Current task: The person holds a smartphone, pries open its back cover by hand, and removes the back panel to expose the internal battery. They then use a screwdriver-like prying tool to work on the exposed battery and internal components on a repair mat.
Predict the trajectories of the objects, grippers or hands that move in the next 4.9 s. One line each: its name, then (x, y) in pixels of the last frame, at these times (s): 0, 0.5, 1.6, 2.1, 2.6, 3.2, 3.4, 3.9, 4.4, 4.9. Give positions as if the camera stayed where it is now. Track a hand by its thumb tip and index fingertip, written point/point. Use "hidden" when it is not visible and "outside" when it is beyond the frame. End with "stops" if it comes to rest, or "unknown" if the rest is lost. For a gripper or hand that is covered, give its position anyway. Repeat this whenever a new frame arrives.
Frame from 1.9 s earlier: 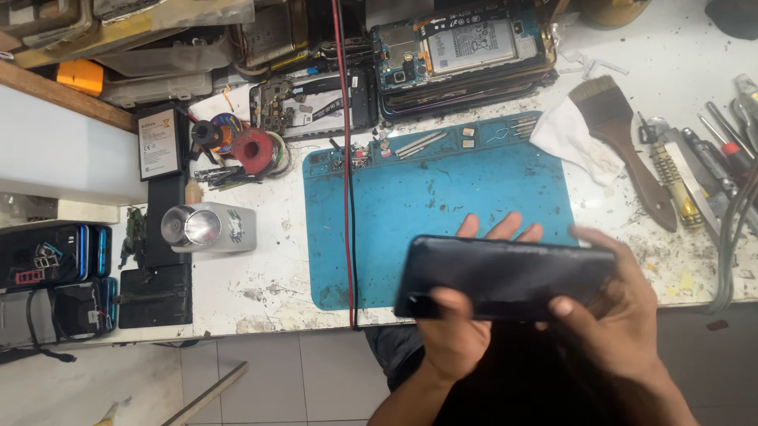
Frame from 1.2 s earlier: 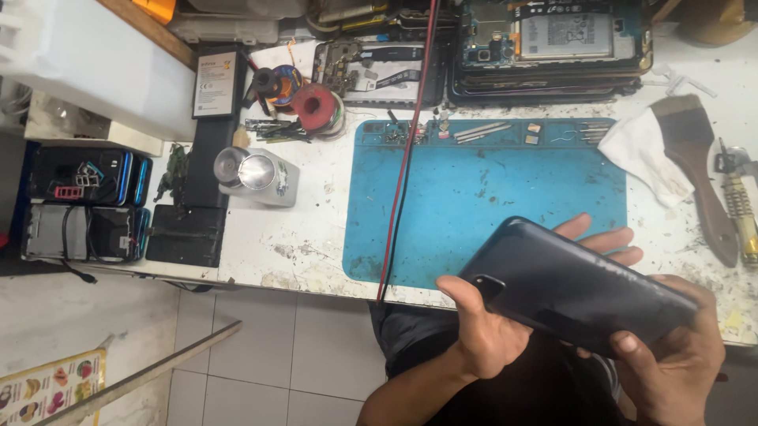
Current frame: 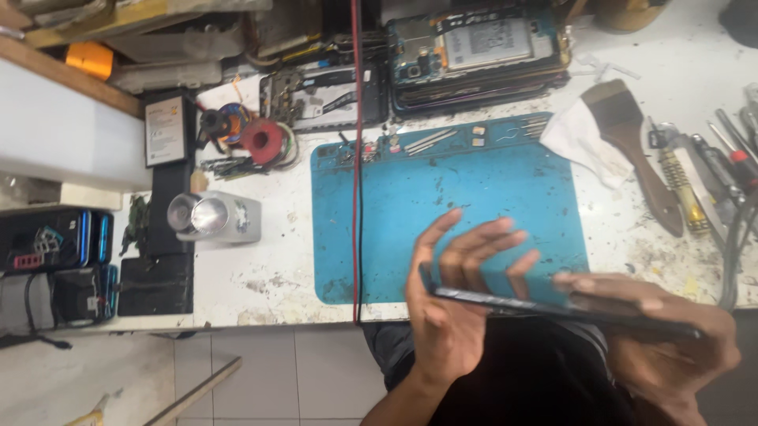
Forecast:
black smartphone: (557, 308) (548, 287) (550, 275) (516, 263) (478, 253) (474, 253) (475, 254) (478, 248) (472, 235) (430, 217)
left hand: (433, 314)/(466, 213) (456, 314)/(445, 226) (474, 280)/(469, 278) (479, 281)/(432, 243) (472, 275)/(445, 219) (456, 250)/(469, 226) (450, 253)/(474, 230) (471, 260)/(469, 213) (443, 239)/(464, 196) (440, 225)/(433, 211)
right hand: (594, 316)/(639, 287) (581, 303)/(616, 272) (606, 287)/(631, 267) (576, 259)/(598, 244) (549, 224)/(545, 204) (519, 135)/(525, 112) (527, 146)/(530, 126) (539, 245)/(527, 243) (504, 267)/(500, 229) (513, 253)/(505, 220)

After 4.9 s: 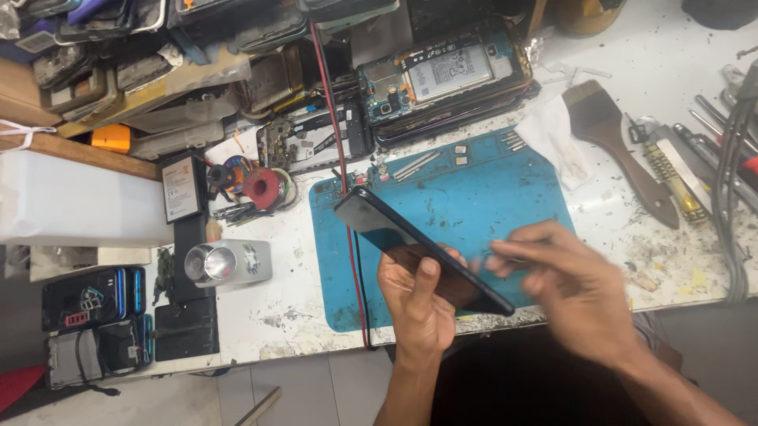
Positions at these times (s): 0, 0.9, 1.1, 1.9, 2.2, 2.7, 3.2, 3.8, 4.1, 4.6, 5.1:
black smartphone: (424, 251) (423, 262) (423, 262) (419, 252) (424, 251) (408, 247) (417, 232) (419, 226) (427, 225) (413, 224) (344, 277)
SIM tray with white cards: hidden hidden hidden hidden hidden hidden hidden hidden hidden (492, 256) (461, 239)
metal SIM ejector pin: hidden (493, 308) (493, 308) (498, 264) (498, 260) (516, 210) (509, 198) stops
left hand: (433, 259)/(429, 243) (437, 269)/(422, 241) (437, 269)/(424, 242) (466, 277)/(412, 229) (469, 263)/(412, 223) (443, 260)/(398, 220) (457, 254)/(425, 210) (454, 243)/(425, 200) (461, 244)/(433, 203) (447, 236)/(419, 194) (380, 285)/(340, 252)
right hand: (508, 279)/(496, 246) (513, 306)/(519, 291) (512, 308)/(519, 294) (509, 268)/(511, 255) (511, 261)/(509, 260) (518, 211)/(521, 189) (502, 273)/(494, 269) (498, 266)/(495, 262) (498, 264)/(492, 266) (505, 234)/(512, 251) (472, 224)/(478, 232)

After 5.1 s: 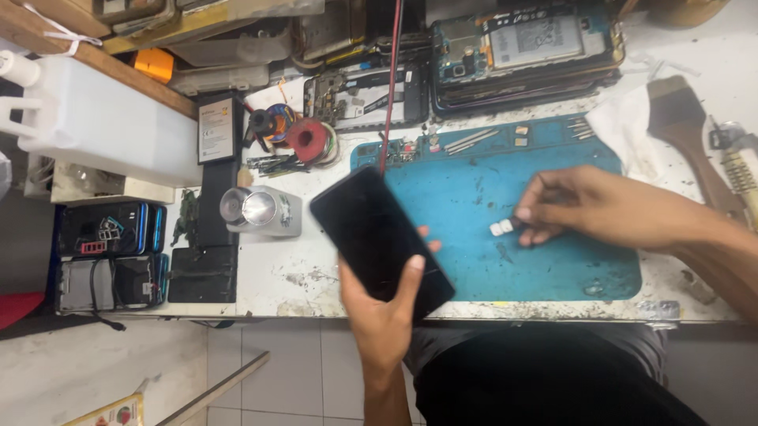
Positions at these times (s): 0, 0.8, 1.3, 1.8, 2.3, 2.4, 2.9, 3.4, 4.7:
black smartphone: (381, 245) (310, 254) (444, 224) (451, 234) (460, 232) (461, 232) (465, 232) (457, 223) (494, 247)
SIM tray with white cards: (507, 225) (377, 221) stops
metal SIM ejector pin: (570, 188) (570, 188) (566, 192) hidden hidden hidden hidden hidden (538, 135)
white cloth: (627, 131) (627, 131) (627, 131) (627, 131) (627, 131) (627, 131) (625, 102) (640, 114) (640, 114)
left hand: (418, 259)/(380, 220) (353, 263)/(295, 232) (473, 235)/(443, 197) (481, 247)/(448, 203) (491, 246)/(458, 199) (494, 245)/(460, 197) (499, 244)/(465, 196) (500, 237)/(456, 199) (548, 294)/(501, 196)
right hand: (520, 212)/(522, 222) (380, 202)/(378, 196) (608, 211)/(574, 185) (571, 188)/(558, 171) (562, 171)/(567, 156) (557, 152)/(567, 140) (613, 172)/(621, 136) (526, 293)/(521, 244) (580, 335)/(573, 323)

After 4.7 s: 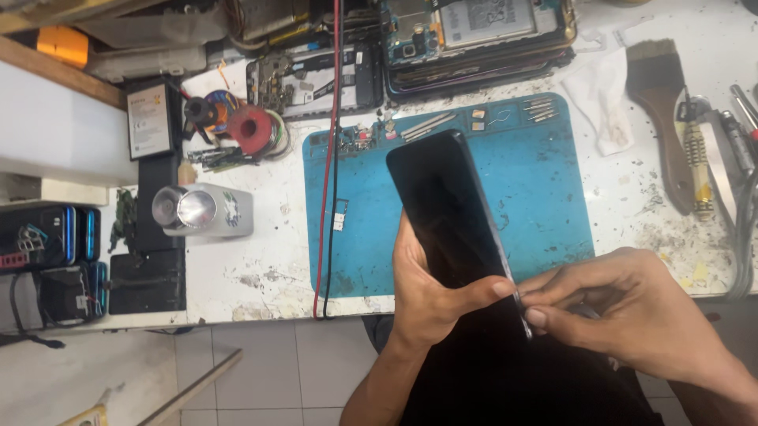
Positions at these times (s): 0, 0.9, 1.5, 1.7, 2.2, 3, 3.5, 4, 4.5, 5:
black smartphone: (458, 237) (450, 237) (459, 242) (462, 243) (473, 251) (490, 226) (469, 233) (460, 232) (408, 207) (427, 204)
left hand: (512, 285)/(463, 185) (509, 272)/(454, 189) (508, 267)/(462, 203) (508, 262)/(469, 206) (529, 280)/(478, 207) (497, 289)/(464, 211) (453, 286)/(442, 214) (414, 270)/(423, 188) (384, 182)/(356, 168) (440, 176)/(414, 152)
right hand: (543, 318)/(536, 307) (518, 305)/(496, 266) (518, 285)/(492, 244) (506, 258)/(494, 242) (525, 208)/(511, 201) (586, 210)/(535, 164) (540, 210)/(498, 176) (552, 193)/(519, 180) (506, 220)/(488, 202) (526, 238)/(488, 206)

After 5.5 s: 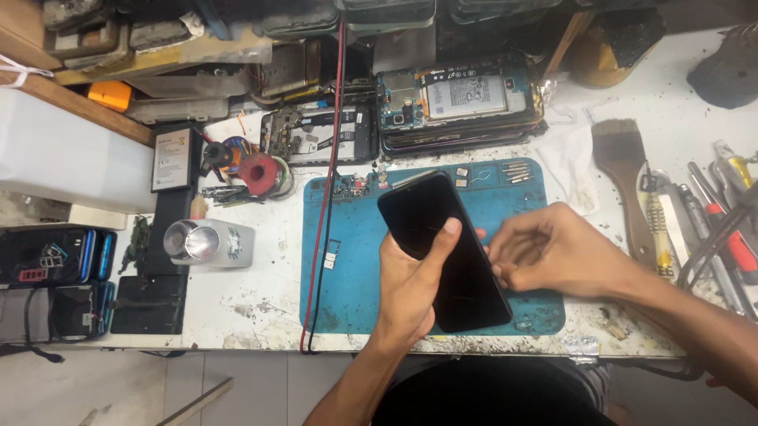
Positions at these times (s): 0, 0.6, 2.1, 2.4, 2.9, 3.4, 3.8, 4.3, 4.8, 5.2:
black smartphone: (444, 251) (477, 275) (437, 258) (432, 265) (428, 271) (426, 280) (444, 245) (434, 231) (440, 252) (441, 257)
left hand: (460, 224)/(462, 218) (507, 261)/(484, 216) (477, 292)/(423, 212) (476, 301)/(433, 216) (468, 314)/(450, 224) (464, 322)/(458, 240) (466, 287)/(415, 206) (469, 253)/(394, 181) (481, 283)/(399, 198) (484, 289)/(394, 205)
right hand: (507, 286)/(486, 247) (532, 239)/(505, 195) (517, 266)/(482, 231) (514, 277)/(475, 211) (514, 262)/(505, 251) (523, 270)/(509, 265) (509, 249)/(482, 205) (498, 303)/(463, 231) (506, 346)/(471, 258) (498, 344)/(479, 266)

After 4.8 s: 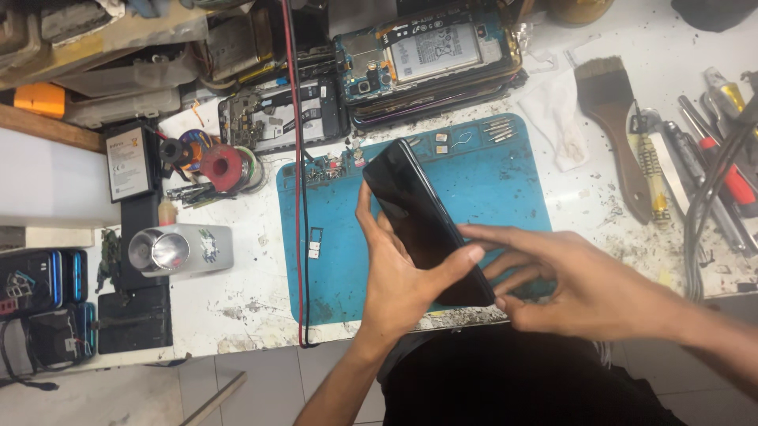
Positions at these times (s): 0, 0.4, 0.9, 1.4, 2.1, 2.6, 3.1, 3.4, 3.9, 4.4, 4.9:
black smartphone: (428, 222) (430, 227) (427, 227) (413, 232) (362, 276) (348, 295) (333, 321) (326, 339) (320, 334) (413, 306) (457, 303)
dark phone back cover: hidden hidden hidden (458, 222) (448, 224) (456, 228) (468, 240) (482, 263) (482, 240) (467, 223) (467, 223)
left hand: (473, 249)/(378, 171) (477, 255)/(374, 179) (466, 253)/(370, 177) (448, 258)/(374, 182) (373, 291)/(355, 212) (360, 314)/(353, 228) (340, 347)/(332, 244) (325, 373)/(325, 254) (286, 357)/(318, 250) (402, 322)/(419, 225) (456, 301)/(472, 249)
right hand: (506, 309)/(461, 224) (497, 308)/(470, 231) (492, 309)/(471, 235) (503, 303)/(478, 226) (536, 278)/(500, 219) (520, 257)/(508, 206) (522, 302)/(518, 194) (554, 315)/(532, 216) (541, 283)/(533, 199) (510, 351)/(494, 308) (514, 363)/(504, 344)

